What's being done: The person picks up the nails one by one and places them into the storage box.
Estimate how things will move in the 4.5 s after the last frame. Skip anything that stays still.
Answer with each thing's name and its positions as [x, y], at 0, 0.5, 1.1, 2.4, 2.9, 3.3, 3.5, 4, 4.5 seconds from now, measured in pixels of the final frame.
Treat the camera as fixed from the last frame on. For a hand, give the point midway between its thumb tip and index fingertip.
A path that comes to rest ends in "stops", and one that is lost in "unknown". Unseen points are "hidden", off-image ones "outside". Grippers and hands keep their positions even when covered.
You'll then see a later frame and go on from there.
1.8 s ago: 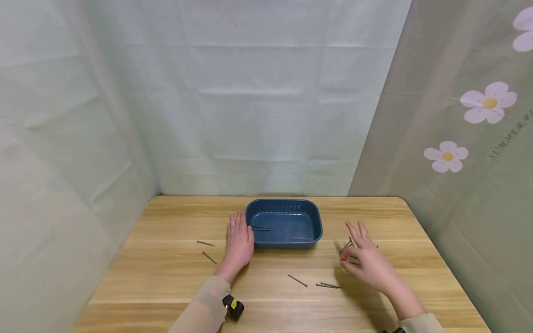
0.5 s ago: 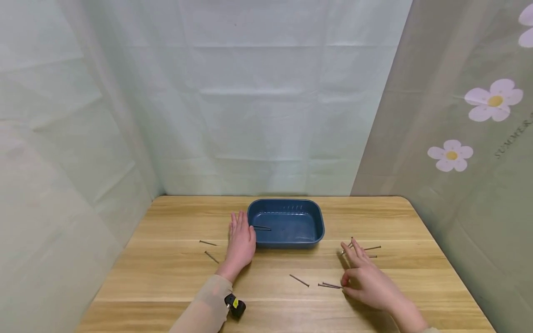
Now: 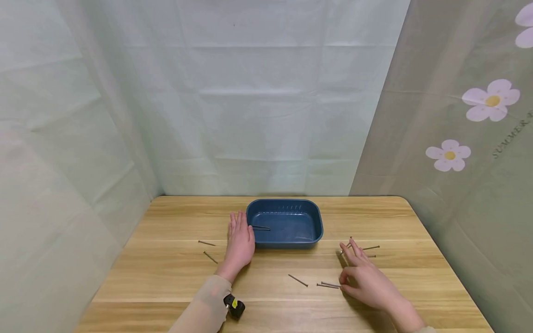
dark metal nail: [331, 284] [330, 283] [331, 281] [333, 278] [332, 274] [331, 270] [331, 269] [317, 251] [293, 234]
right hand: [334, 289] [333, 287] [334, 288] [336, 284] [335, 282] [334, 276] [333, 275] [319, 257] [295, 240]

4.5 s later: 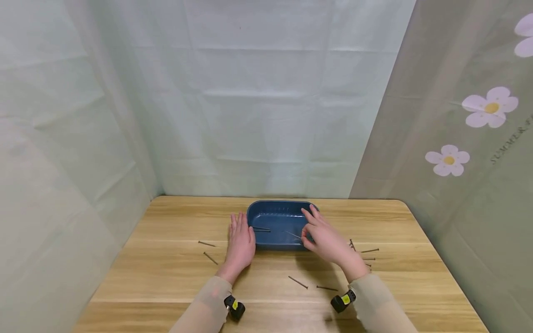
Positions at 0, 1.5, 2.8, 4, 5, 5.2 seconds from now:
dark metal nail: [294, 235] [263, 232] stops
right hand: [296, 241] [263, 235] [261, 235] [261, 234] stops

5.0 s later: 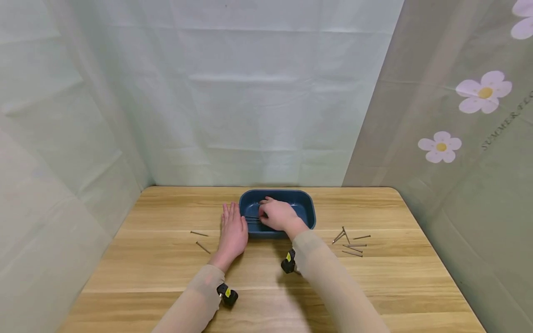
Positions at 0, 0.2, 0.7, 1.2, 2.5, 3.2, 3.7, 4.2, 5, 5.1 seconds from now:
right hand: [251, 219] [252, 218] [259, 217] [272, 223] [304, 247] [316, 257] [323, 269] [322, 277] [320, 280] [320, 281]

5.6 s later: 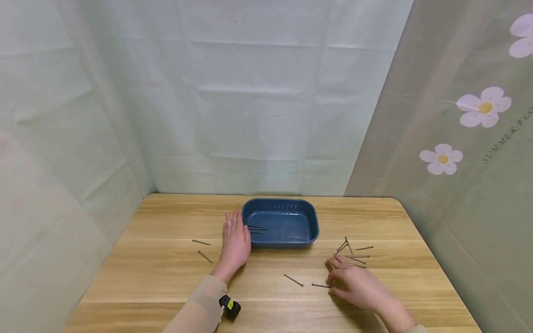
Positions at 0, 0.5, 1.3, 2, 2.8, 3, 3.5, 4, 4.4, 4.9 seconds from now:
dark metal nail: [322, 286] [322, 286] [322, 286] [322, 285] [326, 279] [327, 276] [326, 272] [325, 266] [321, 262] [316, 258]
right hand: [322, 291] [323, 290] [324, 289] [325, 288] [325, 284] [323, 278] [326, 277] [326, 271] [322, 266] [318, 263]

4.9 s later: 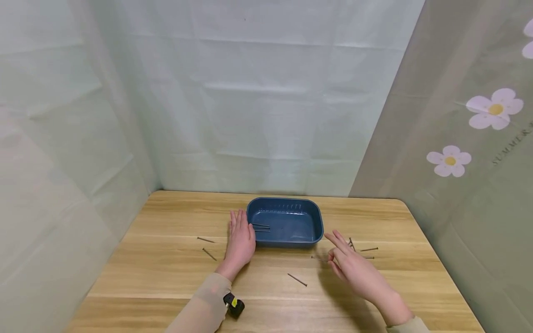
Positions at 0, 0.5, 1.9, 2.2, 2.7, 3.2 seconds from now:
dark metal nail: [321, 258] [318, 255] [286, 230] [280, 227] [272, 224] [264, 224]
right hand: [322, 263] [320, 259] [286, 234] [280, 231] [273, 226] [265, 224]

